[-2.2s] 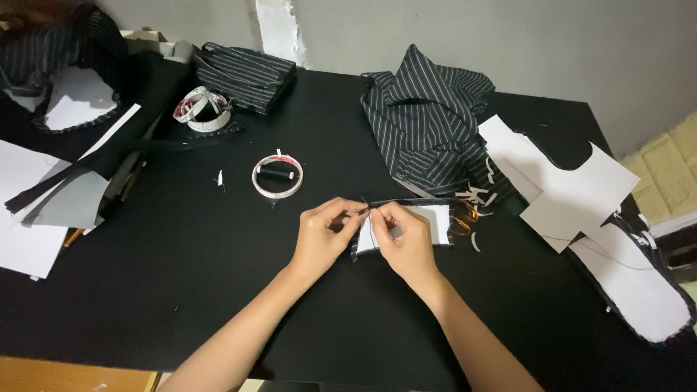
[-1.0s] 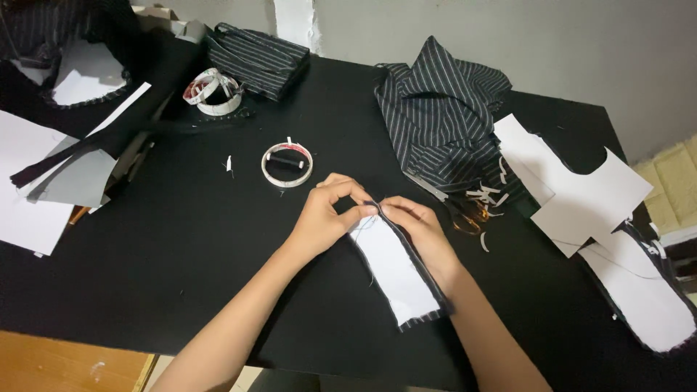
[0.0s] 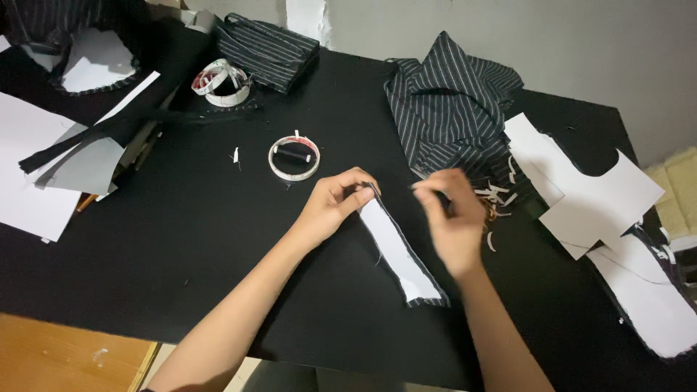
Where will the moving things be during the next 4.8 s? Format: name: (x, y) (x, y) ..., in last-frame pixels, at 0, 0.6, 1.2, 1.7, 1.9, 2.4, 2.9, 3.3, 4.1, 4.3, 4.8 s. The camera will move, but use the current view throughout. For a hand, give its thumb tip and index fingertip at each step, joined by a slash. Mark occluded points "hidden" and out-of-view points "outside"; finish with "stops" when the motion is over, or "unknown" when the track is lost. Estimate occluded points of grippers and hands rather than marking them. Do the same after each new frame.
pinstriped fabric strip with white backing: (397, 249) (399, 259) (403, 274) (396, 277) (397, 262) (368, 193) (406, 215) (402, 215) (405, 215) (405, 215) (415, 216)
sewing needle with black thread: (412, 188) (392, 203) (391, 218) (394, 205) (393, 203) (390, 197) (387, 191) (391, 192) (393, 193) (391, 193) (388, 196)
left hand: (376, 191)/(383, 189) (382, 201)/(386, 205) (383, 217)/(383, 221) (385, 213)/(387, 214) (385, 205)/(386, 204) (327, 154)/(329, 160) (377, 190)/(375, 178) (378, 190)/(377, 177) (369, 185)/(379, 180) (376, 186)/(380, 183) (376, 204)/(380, 186)
right hand: (415, 189)/(417, 189) (402, 198)/(398, 203) (391, 217)/(395, 215) (400, 206)/(395, 192) (386, 210)/(390, 205) (341, 294)/(347, 293) (400, 196)/(397, 184) (399, 193)/(398, 194) (398, 197)/(400, 200) stops

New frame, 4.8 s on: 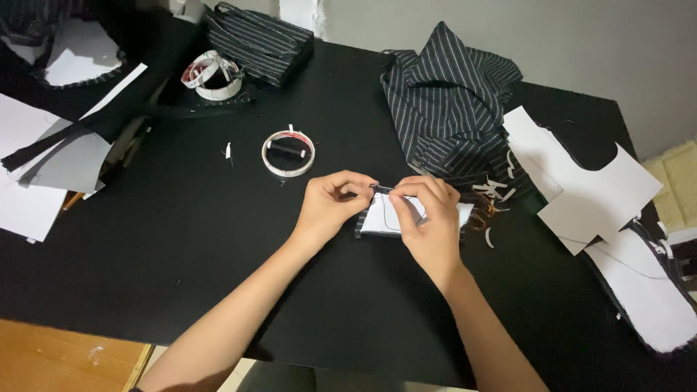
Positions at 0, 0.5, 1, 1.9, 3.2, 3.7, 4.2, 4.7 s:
pinstriped fabric strip with white backing: (412, 213) (407, 216) (407, 215) (356, 162) (424, 181) (408, 199) (405, 189) (387, 249)
sewing needle with black thread: (383, 193) (378, 192) (378, 190) hidden (396, 204) (372, 204) (375, 195) (379, 186)
left hand: (371, 200)/(376, 182) (375, 199)/(376, 182) (375, 192)/(372, 181) (320, 155)/(325, 150) (390, 213)/(399, 211) (368, 191)/(372, 188) (375, 194)/(379, 195) (371, 190)/(370, 180)
right hand: (392, 195)/(393, 199) (384, 199)/(382, 200) (386, 200)/(383, 196) (470, 218)/(416, 210) (403, 206)/(392, 210) (379, 208)/(375, 214) (415, 190)/(402, 189) (385, 198)/(380, 190)

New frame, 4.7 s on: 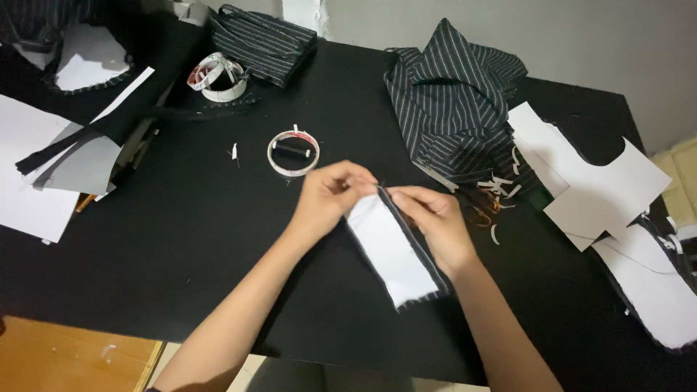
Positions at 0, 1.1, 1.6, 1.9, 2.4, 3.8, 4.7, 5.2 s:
pinstriped fabric strip with white backing: (393, 247) (396, 235) (397, 254) (397, 258) (397, 264) (395, 261) (397, 234) (400, 224)
left hand: (377, 189)/(375, 179) (367, 183)/(370, 175) (382, 195)/(384, 182) (380, 198)/(382, 182) (380, 204)/(387, 174) (384, 204)/(383, 177) (373, 191)/(373, 177) (378, 199)/(379, 185)
right hand: (391, 197)/(386, 189) (499, 157)/(495, 157) (394, 197)/(394, 192) (394, 201)/(394, 198) (392, 205)/(392, 211) (386, 200)/(383, 198) (393, 195)/(390, 186) (392, 200)/(386, 194)

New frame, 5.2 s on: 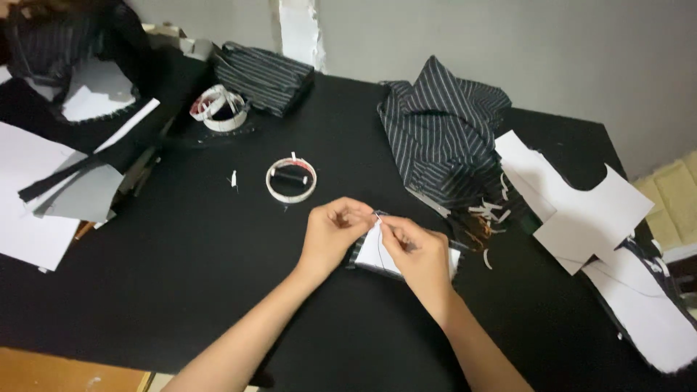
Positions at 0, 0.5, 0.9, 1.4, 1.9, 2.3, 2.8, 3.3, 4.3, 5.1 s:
pinstriped fabric strip with white backing: (394, 250) (407, 240) (412, 240) (406, 239) (382, 224) (363, 284) (357, 282) (373, 292) (377, 306) (389, 293)
sewing needle with black thread: (378, 215) (377, 213) (379, 217) (378, 213) (360, 191) (376, 215) (384, 214) (393, 212) (383, 234) (391, 224)
left hand: (373, 225)/(373, 212) (376, 219)/(372, 210) (376, 222)/(382, 220) (377, 217)/(376, 210) (356, 204)/(359, 200) (371, 222)/(371, 209) (361, 216)/(366, 216) (372, 223)/(378, 224) (377, 233)/(381, 235) (379, 232)/(382, 228)
right hand: (386, 227)/(380, 222) (386, 224)/(380, 221) (387, 227)/(380, 226) (381, 226)/(378, 226) (391, 213)/(397, 208) (389, 217)/(380, 213) (528, 191)/(527, 193) (395, 216)/(393, 209) (384, 235)/(385, 234) (390, 222)/(391, 217)

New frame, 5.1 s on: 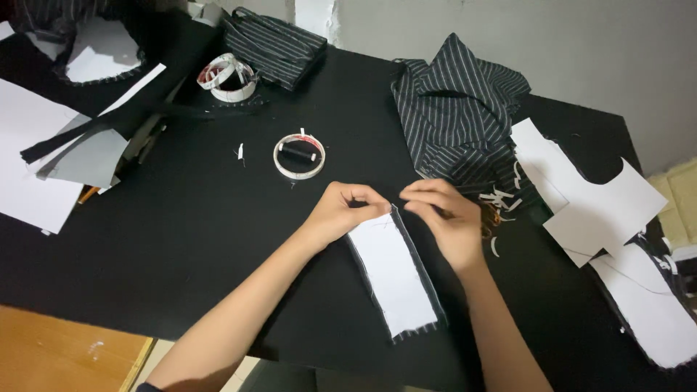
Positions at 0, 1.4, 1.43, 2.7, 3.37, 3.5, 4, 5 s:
pinstriped fabric strip with white backing: (395, 273) (406, 224) (406, 225) (416, 234) (409, 275) (408, 272) (405, 248) (406, 278)
left hand: (389, 212)/(392, 207) (384, 199)/(382, 188) (385, 199)/(384, 188) (394, 204)/(394, 199) (395, 210)/(397, 207) (395, 206)/(397, 204) (382, 191)/(389, 188) (391, 212)/(395, 213)
right hand: (401, 201)/(402, 197) (400, 202)/(398, 193) (399, 202)/(397, 193) (402, 203)/(408, 188) (401, 202)/(395, 196) (426, 192)/(416, 188) (474, 173)/(475, 172) (401, 209)/(403, 210)

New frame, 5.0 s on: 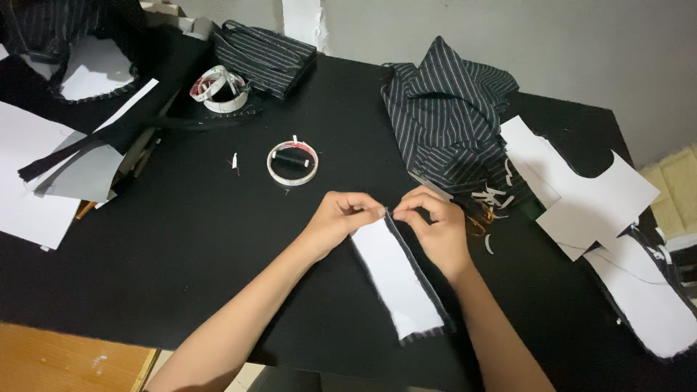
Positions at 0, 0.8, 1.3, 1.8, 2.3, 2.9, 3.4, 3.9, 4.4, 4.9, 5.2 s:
pinstriped fabric strip with white backing: (400, 278) (401, 284) (396, 269) (369, 200) (409, 212) (414, 213) (423, 197) (412, 187) (398, 183) (407, 178) (383, 182)
sewing needle with black thread: (391, 215) (394, 216) (391, 210) (388, 203) (385, 196) (383, 199) (391, 204) (388, 200) (394, 211) (388, 201) (350, 155)
left hand: (383, 214)/(387, 215) (390, 227)/(392, 222) (382, 214)/(381, 207) (324, 173)/(328, 168) (373, 198)/(370, 185) (379, 204)/(378, 192) (382, 211)/(391, 212) (377, 199)/(384, 196) (382, 208)/(391, 206) (380, 203)/(385, 204) (342, 172)/(347, 174)
right hand: (393, 210)/(395, 211) (397, 212)/(397, 217) (385, 210)/(380, 209) (329, 291)/(336, 292) (390, 205)/(389, 198) (387, 208)/(384, 204) (398, 207)/(387, 210) (392, 210)/(384, 201) (400, 208)/(393, 214) (398, 205)/(391, 220) (436, 182)/(422, 178)

